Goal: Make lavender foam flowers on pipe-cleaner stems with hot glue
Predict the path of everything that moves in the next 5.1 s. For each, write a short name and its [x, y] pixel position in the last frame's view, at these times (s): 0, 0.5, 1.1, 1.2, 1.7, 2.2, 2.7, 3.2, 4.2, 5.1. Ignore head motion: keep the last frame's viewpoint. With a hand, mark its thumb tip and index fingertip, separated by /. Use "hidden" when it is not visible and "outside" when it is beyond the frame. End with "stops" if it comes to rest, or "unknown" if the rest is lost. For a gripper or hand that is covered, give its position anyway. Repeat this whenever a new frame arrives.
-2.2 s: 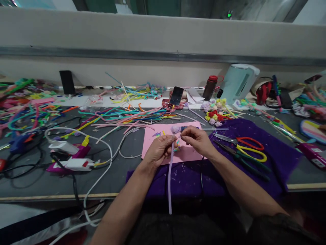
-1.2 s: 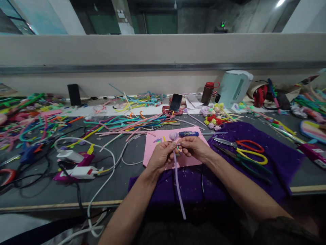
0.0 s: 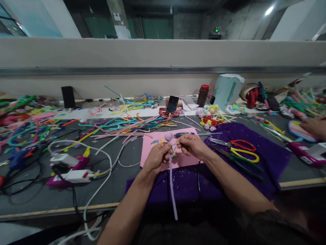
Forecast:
lavender pipe-cleaner stem: [171, 180] [170, 178] [170, 176] [169, 175] [169, 174] [168, 173] [168, 173] [168, 173] [168, 174] [162, 189]
blue hot glue gun: [185, 135] [186, 136] [193, 124] [191, 124] [187, 137] [184, 140] [184, 141] [182, 142] [182, 142] [178, 137]
left hand: [172, 144]/[172, 152] [168, 142]/[170, 151] [166, 142]/[168, 150] [165, 142]/[166, 149] [164, 141]/[164, 148] [164, 142]/[165, 149] [164, 141]/[164, 148] [164, 142]/[165, 149] [164, 141]/[164, 149] [171, 147]/[172, 155]
right hand: [182, 138]/[180, 143] [188, 142]/[194, 144] [194, 127]/[193, 129] [193, 130]/[190, 130] [188, 147]/[185, 146] [187, 150]/[185, 149] [187, 150]/[185, 147] [185, 152]/[187, 155] [185, 152]/[185, 152] [178, 150]/[178, 146]

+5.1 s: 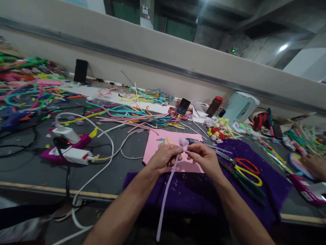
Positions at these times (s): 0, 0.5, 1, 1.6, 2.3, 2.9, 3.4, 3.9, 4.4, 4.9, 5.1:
lavender pipe-cleaner stem: [166, 191] [158, 189] [157, 191] [157, 192] [155, 192] [151, 183] [152, 184] [152, 184] [172, 176] [183, 178] [190, 178]
lavender foam flower head: [183, 142] [183, 142] [190, 153] [189, 155] [189, 155] [188, 148] [190, 152] [190, 153] [181, 138] [175, 133] [176, 134]
left hand: [184, 149]/[182, 157] [186, 154]/[182, 160] [186, 159]/[183, 163] [186, 160]/[183, 164] [187, 160]/[184, 164] [186, 153]/[186, 159] [188, 156]/[186, 162] [188, 156]/[187, 161] [182, 145]/[182, 149] [178, 141]/[177, 140] [180, 144]/[179, 141]
right hand: [190, 153]/[189, 150] [197, 150]/[194, 150] [194, 153]/[192, 153] [194, 155]/[190, 155] [194, 155]/[190, 157] [199, 149]/[194, 140] [195, 152]/[188, 148] [195, 151]/[188, 149] [197, 146]/[194, 143] [176, 146]/[177, 153] [181, 148]/[181, 154]

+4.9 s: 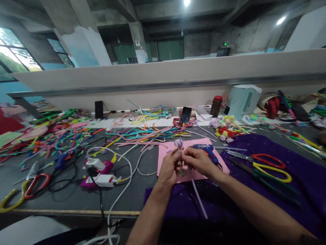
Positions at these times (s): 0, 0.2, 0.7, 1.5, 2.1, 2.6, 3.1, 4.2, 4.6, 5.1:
lavender pipe-cleaner stem: [194, 185] [201, 184] [203, 186] [208, 179] [197, 179] [194, 181] [191, 182] [192, 184] [192, 183] [194, 176]
left hand: [182, 151]/[183, 149] [184, 153]/[184, 150] [184, 152]/[184, 153] [186, 153]/[186, 152] [186, 152]/[185, 156] [187, 153]/[186, 157] [184, 151]/[182, 155] [184, 152]/[183, 154] [185, 152]/[185, 151] [185, 152]/[186, 155]
right hand: [181, 156]/[184, 161] [186, 156]/[188, 162] [185, 158]/[189, 165] [187, 154]/[190, 162] [189, 150]/[187, 153] [189, 153]/[184, 154] [186, 157]/[185, 159] [183, 160]/[186, 166] [184, 158]/[187, 164] [187, 152]/[189, 158]

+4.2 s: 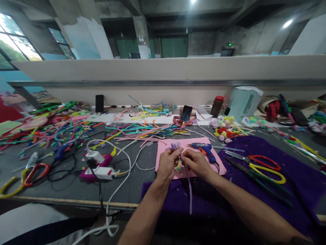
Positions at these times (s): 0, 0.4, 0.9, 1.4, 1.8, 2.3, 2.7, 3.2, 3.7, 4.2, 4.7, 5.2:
lavender pipe-cleaner stem: [189, 181] [190, 180] [191, 173] [192, 171] [192, 172] [192, 174] [191, 177] [189, 185] [190, 185] [191, 187] [192, 185] [194, 183]
lavender foam flower head: [175, 146] [177, 143] [181, 137] [182, 137] [182, 138] [178, 141] [177, 143] [176, 145] [180, 142] [178, 144] [179, 144] [181, 144]
right hand: [182, 158]/[184, 163] [183, 155]/[185, 161] [186, 150]/[187, 155] [187, 149]/[187, 154] [187, 151]/[188, 156] [187, 154]/[186, 156] [185, 155]/[184, 159] [182, 157]/[184, 162] [183, 156]/[184, 160] [182, 158]/[185, 162] [182, 158]/[185, 162] [183, 155]/[186, 161]

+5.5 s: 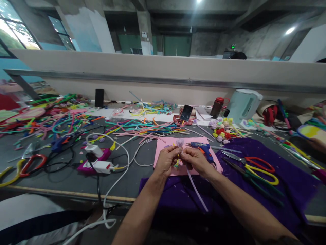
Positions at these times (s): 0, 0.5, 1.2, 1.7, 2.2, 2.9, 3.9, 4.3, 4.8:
lavender pipe-cleaner stem: [192, 182] [192, 178] [191, 178] [191, 179] [192, 180] [198, 170] [164, 181] [154, 169] [157, 172]
lavender foam flower head: [180, 143] [179, 142] [182, 143] [183, 145] [182, 144] [179, 137] [169, 137] [168, 133] [170, 135]
left hand: [182, 149]/[181, 151] [182, 149]/[182, 151] [187, 150]/[184, 156] [186, 151]/[186, 155] [185, 150]/[184, 155] [183, 149]/[183, 147] [170, 144]/[172, 145] [168, 140]/[169, 141] [169, 141]/[170, 143]
right hand: [181, 154]/[185, 160] [182, 152]/[185, 158] [189, 146]/[188, 147] [189, 146]/[188, 149] [193, 144]/[190, 148] [185, 148]/[186, 155] [192, 144]/[189, 147] [190, 152]/[189, 154] [178, 155]/[176, 154]

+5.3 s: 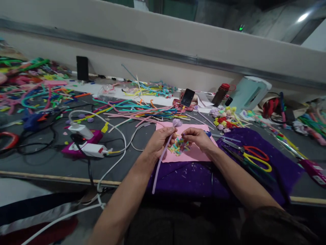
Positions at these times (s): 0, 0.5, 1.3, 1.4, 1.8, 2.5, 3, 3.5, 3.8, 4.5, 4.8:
lavender pipe-cleaner stem: [160, 159] [162, 159] [165, 159] [165, 159] [165, 159] [171, 160] stops
left hand: [176, 130]/[177, 131] [177, 131]/[178, 132] [176, 131]/[178, 133] [176, 131]/[178, 134] [179, 132]/[178, 134] stops
right hand: [184, 137]/[182, 136] [185, 136]/[184, 136] [184, 139]/[184, 139] [184, 139]/[184, 139] [186, 136]/[186, 136] [188, 132]/[187, 133] stops

